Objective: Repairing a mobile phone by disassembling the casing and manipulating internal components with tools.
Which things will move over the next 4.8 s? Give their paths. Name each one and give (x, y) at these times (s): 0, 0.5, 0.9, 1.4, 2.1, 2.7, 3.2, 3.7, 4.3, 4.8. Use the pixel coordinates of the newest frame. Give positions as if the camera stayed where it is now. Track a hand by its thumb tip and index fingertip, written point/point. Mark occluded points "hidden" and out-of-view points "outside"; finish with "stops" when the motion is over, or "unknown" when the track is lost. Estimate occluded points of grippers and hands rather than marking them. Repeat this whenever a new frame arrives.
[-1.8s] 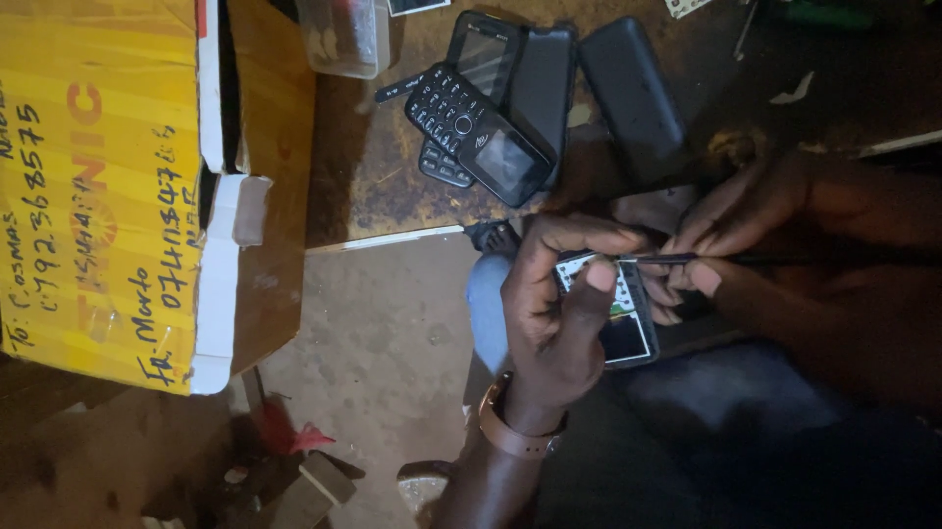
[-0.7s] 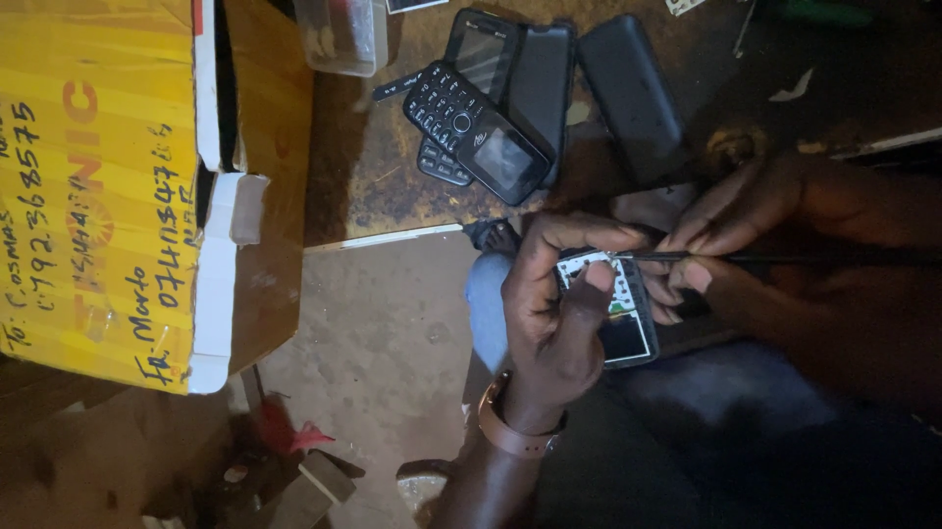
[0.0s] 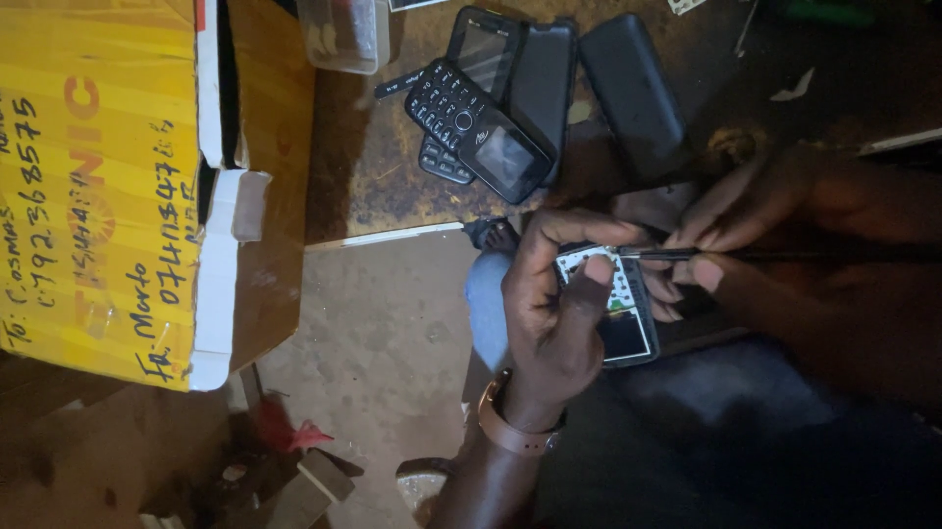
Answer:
black tweezers: (743, 254) (708, 259) (688, 261) (684, 243) hidden hidden (703, 177) (729, 191) stops
left hand: (595, 261)/(619, 237) (594, 259)/(614, 233) (600, 252)/(619, 228) (607, 257)/(624, 231) (613, 250)/(624, 233) (606, 244)/(619, 226) (590, 235)/(598, 220) (601, 237)/(609, 221) stops
right hand: (693, 267)/(717, 252) (720, 245)/(703, 218) (641, 309)/(638, 243) (641, 315)/(636, 255) (732, 245)/(701, 199) (752, 186)/(750, 207) (672, 202)/(679, 187) (663, 223)/(672, 208) (658, 221)/(667, 214) (652, 232)/(669, 214)

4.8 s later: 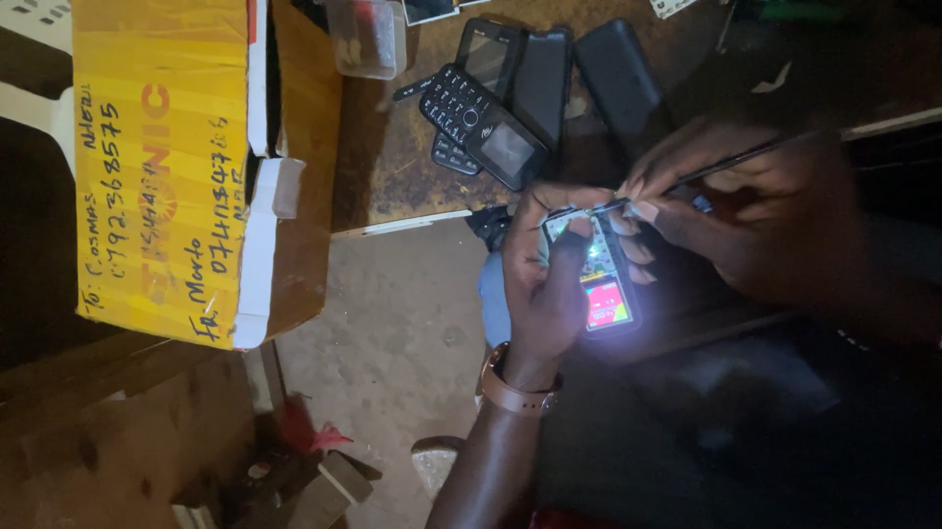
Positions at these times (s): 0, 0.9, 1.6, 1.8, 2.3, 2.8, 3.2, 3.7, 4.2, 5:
black tweezers: (698, 173) (714, 179) (715, 187) (715, 193) (720, 193) (718, 192) (719, 192) (719, 191) stops
right hand: (635, 210)/(648, 192) (631, 216)/(645, 199) (639, 215)/(649, 201) (632, 222)/(644, 208) (630, 226)/(641, 205) (632, 227)/(645, 211) (632, 228)/(644, 212) (633, 221)/(646, 207) stops

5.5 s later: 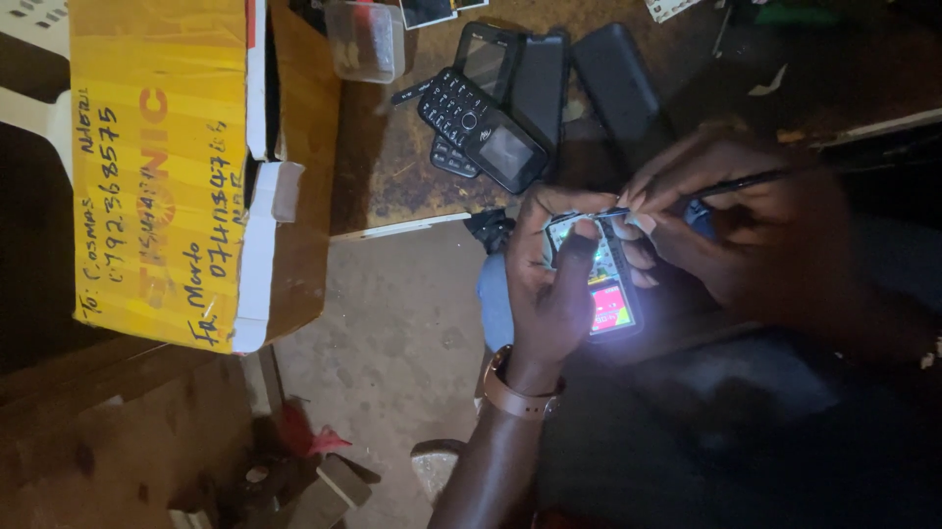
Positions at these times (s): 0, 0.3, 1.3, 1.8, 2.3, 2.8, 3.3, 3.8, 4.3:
black tweezers: (718, 188) (716, 186) (729, 176) (729, 174) (693, 200) (663, 222) (657, 222) (741, 158) (729, 176)
right hand: (641, 220)/(643, 211) (634, 217)/(650, 203) (641, 215)/(651, 202) (640, 214)/(655, 200) (694, 207)/(684, 197) (621, 272)/(616, 208) (620, 269)/(612, 198) (694, 175)/(677, 196) (641, 215)/(656, 215)

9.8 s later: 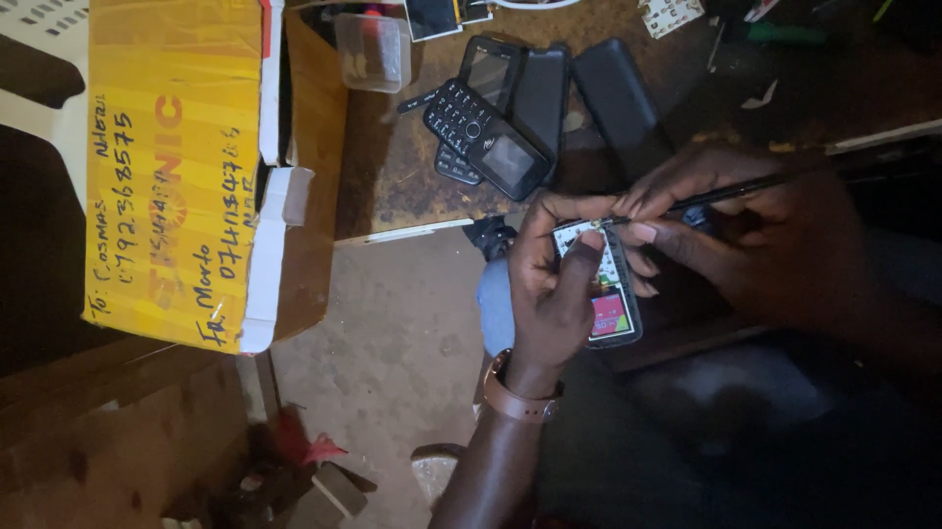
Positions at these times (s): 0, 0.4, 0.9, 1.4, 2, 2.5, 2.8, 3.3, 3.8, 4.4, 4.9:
opened mobile phone with exposed keypad board: (598, 282) (597, 282) (598, 281) (601, 282) (605, 285) (578, 272) (587, 273) stops
black tweezers: (724, 193) (729, 195) (726, 195) (746, 171) (719, 178) (707, 192) (653, 217) (639, 224) (635, 223) (630, 222) (636, 215)
left hand: (600, 233)/(605, 213) (598, 230)/(604, 213) (594, 230)/(602, 209) (601, 232)/(606, 194) (612, 234)/(615, 193) (568, 217)/(582, 199) (578, 222)/(594, 201) (582, 231)/(597, 205) (594, 224)/(607, 211) (590, 227)/(604, 206) (589, 226)/(600, 204)
right hand: (635, 229)/(645, 219) (638, 230)/(643, 220) (634, 235)/(643, 221) (651, 223)/(654, 205) (641, 204)/(645, 197) (669, 244)/(657, 238) (614, 265)/(621, 224) (611, 272)/(621, 226) (748, 125)/(696, 147) (619, 266)/(630, 222) (619, 258)/(630, 220)

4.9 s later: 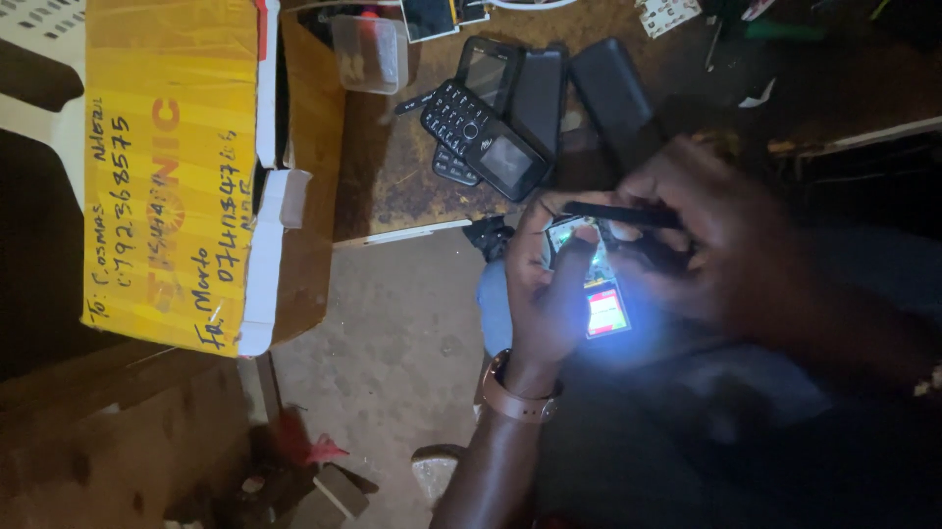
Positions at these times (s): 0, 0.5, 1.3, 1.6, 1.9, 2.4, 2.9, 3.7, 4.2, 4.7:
black tweezers: (636, 215) (729, 153) (712, 194) (708, 197) (711, 197) (709, 198) (711, 198) (665, 213) (648, 199) (758, 134)
right hand: (619, 258)/(630, 220) (689, 180)/(670, 203) (661, 227)/(668, 207) (653, 232)/(658, 219) (656, 231)/(660, 222) (661, 231)/(670, 213) (658, 232)/(661, 222) (619, 275)/(628, 217) (611, 276)/(624, 219) (716, 167)/(671, 169)

